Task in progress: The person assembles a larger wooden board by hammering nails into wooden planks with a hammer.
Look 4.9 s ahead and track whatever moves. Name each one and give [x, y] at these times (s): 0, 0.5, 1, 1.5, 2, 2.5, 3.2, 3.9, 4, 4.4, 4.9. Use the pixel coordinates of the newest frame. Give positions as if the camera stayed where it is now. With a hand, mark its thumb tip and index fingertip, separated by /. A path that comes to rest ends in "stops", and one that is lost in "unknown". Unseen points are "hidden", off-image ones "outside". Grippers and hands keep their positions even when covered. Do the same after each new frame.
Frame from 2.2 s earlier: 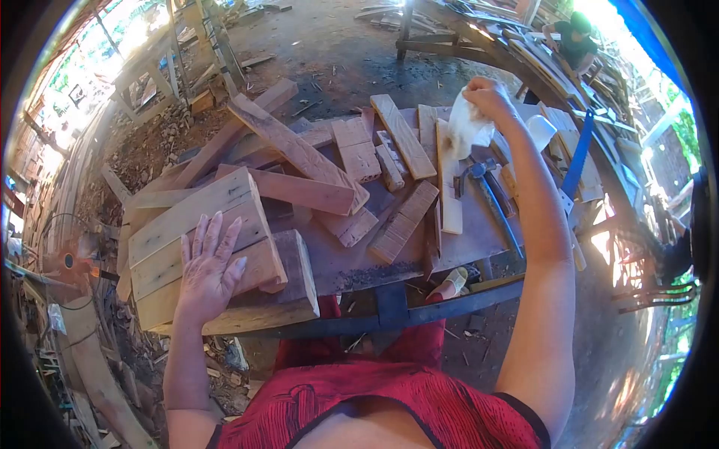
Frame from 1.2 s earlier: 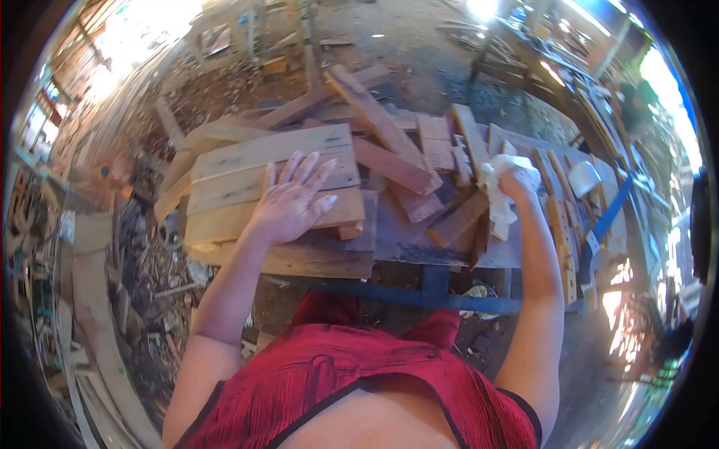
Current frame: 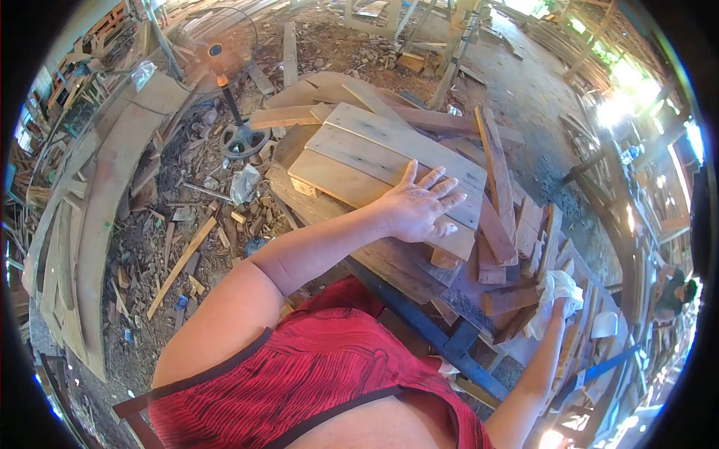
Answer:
right hand: [553, 279]/[556, 277] [554, 281]/[558, 280] [556, 278]/[559, 279] [555, 281]/[559, 281] [557, 306]/[558, 304] [559, 274]/[563, 261] [483, 230]/[477, 206] [472, 219]/[470, 199] [472, 218]/[473, 198] [481, 225]/[483, 213] [476, 224]/[475, 224]

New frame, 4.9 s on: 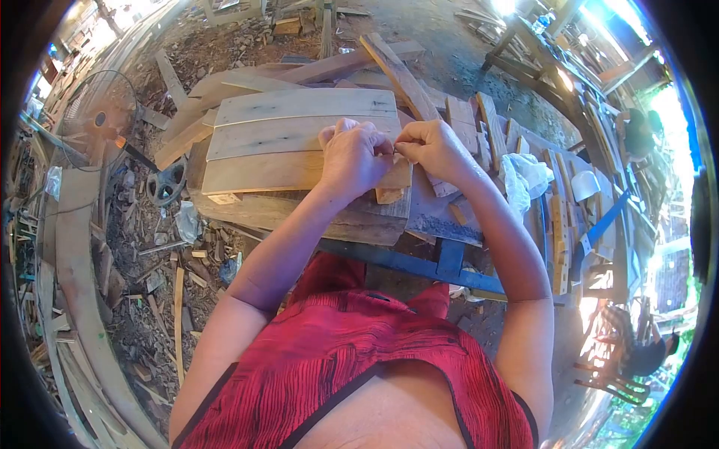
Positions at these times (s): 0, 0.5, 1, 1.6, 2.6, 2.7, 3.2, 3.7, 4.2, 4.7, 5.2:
claw hammer with blue handle: [545, 216] [545, 216] [545, 216] [545, 216] [543, 212] [544, 212] [576, 223] [536, 154] [437, 146] [437, 146] [439, 131]
right hand: [401, 146]/[401, 146] [405, 146]/[402, 144] [400, 147]/[400, 144] [407, 153]/[408, 144] [537, 227]/[548, 222] [538, 227]/[545, 224] [575, 233]/[579, 235] [524, 180]/[525, 156] [449, 176]/[445, 143] [450, 173]/[444, 140] [456, 162]/[452, 128]

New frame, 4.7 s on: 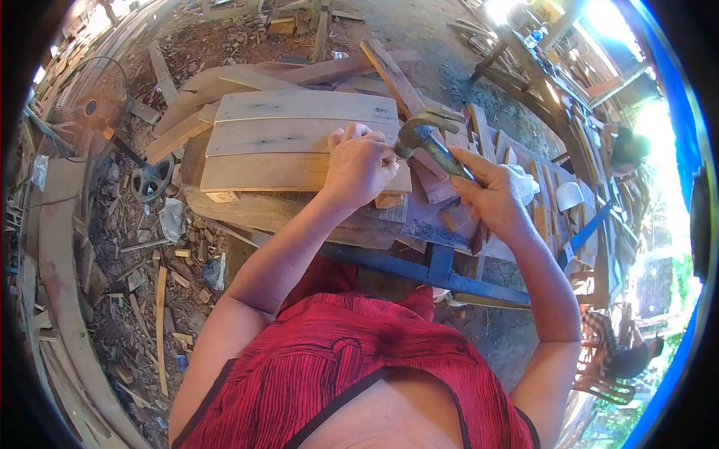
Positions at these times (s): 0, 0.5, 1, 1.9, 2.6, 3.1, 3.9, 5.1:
claw hammer with blue handle: [445, 156] [451, 143] [442, 156] [433, 159] [432, 156] [439, 145] [456, 192] [487, 106]
left hand: [394, 165]/[389, 165] [393, 167]/[388, 167] [393, 165]/[387, 166] [385, 165]/[378, 158] [382, 163]/[378, 147] [380, 162]/[376, 147] [386, 164]/[386, 143] [368, 128]/[360, 106]
right hand: [452, 182]/[448, 150] [461, 172]/[457, 140] [452, 185]/[448, 154] [447, 183]/[443, 154] [449, 180]/[443, 155] [457, 173]/[451, 144] [463, 198]/[458, 192] [482, 138]/[466, 117]

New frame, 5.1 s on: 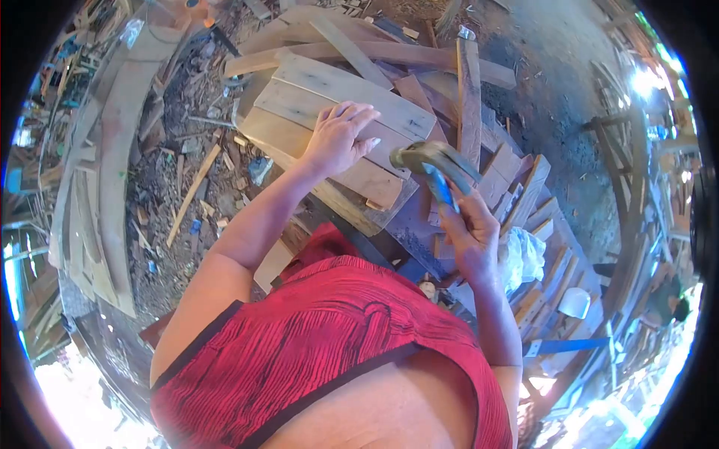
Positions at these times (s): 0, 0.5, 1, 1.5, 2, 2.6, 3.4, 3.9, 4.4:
claw hammer with blue handle: [442, 192] [433, 149] [416, 160] [418, 156] [418, 156] [414, 155] [389, 241] [390, 235] [389, 235]
left hand: [372, 141]/[375, 117] [356, 138]/[359, 130] [346, 136]/[349, 130] [371, 190]/[375, 178] [384, 189]/[388, 181] [338, 131]/[337, 108] [345, 125]/[339, 99] unknown
right hand: [444, 211]/[450, 181] [424, 156]/[430, 166] [398, 171]/[413, 172] [402, 162]/[414, 170] [401, 161]/[413, 170] [405, 156]/[409, 169] [398, 255]/[393, 233] [401, 250]/[399, 231] [400, 251]/[399, 228]

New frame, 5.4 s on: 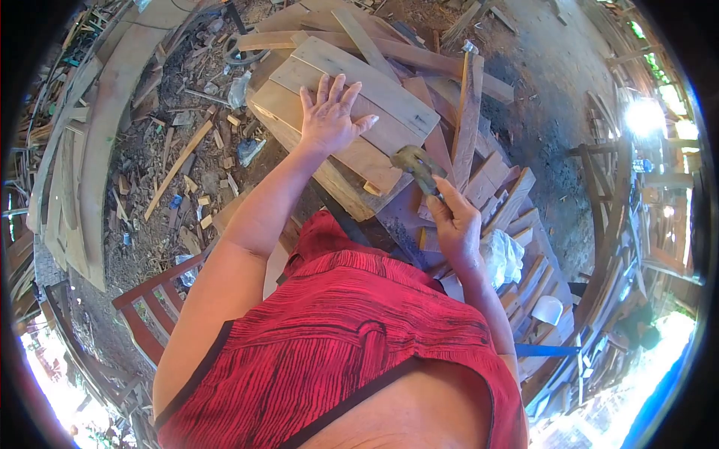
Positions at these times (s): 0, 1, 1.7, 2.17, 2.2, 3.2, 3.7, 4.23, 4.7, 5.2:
claw hammer with blue handle: [430, 184] [433, 181] [444, 177] [433, 180] [425, 184] [436, 165] [450, 169] [422, 183] stops
right hand: [431, 199]/[437, 181] [434, 197]/[438, 175] [443, 199]/[448, 176] [435, 197]/[439, 174] [433, 197]/[437, 175] [439, 185]/[440, 169] [444, 193]/[445, 174] [433, 191]/[435, 170] stops

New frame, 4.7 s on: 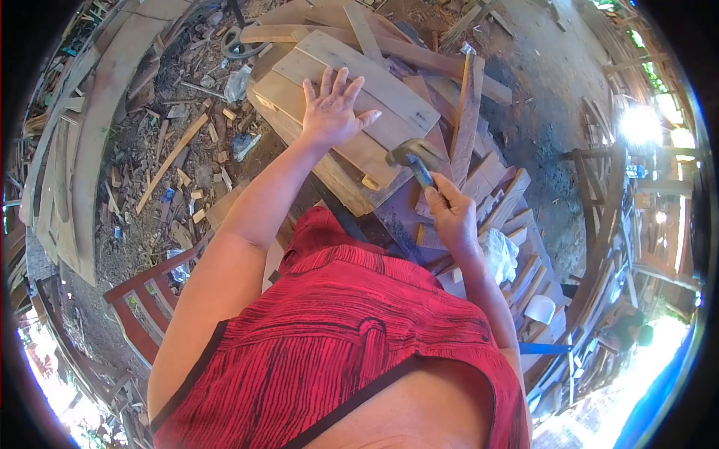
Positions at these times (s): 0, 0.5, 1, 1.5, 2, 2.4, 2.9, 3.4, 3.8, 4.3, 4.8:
claw hammer with blue handle: [424, 176] [427, 174] [432, 171] [439, 166] [454, 165] [434, 167] [440, 158] [452, 167] [440, 168] [453, 162] [465, 165]
right hand: [433, 192]/[433, 174] [432, 188]/[430, 174] [435, 188]/[434, 174] [438, 187]/[436, 172] [452, 185]/[450, 169] [436, 185]/[436, 170] [441, 179]/[440, 161] [451, 189]/[451, 170] [440, 190]/[440, 175] [452, 184]/[451, 164] [457, 186]/[455, 168]

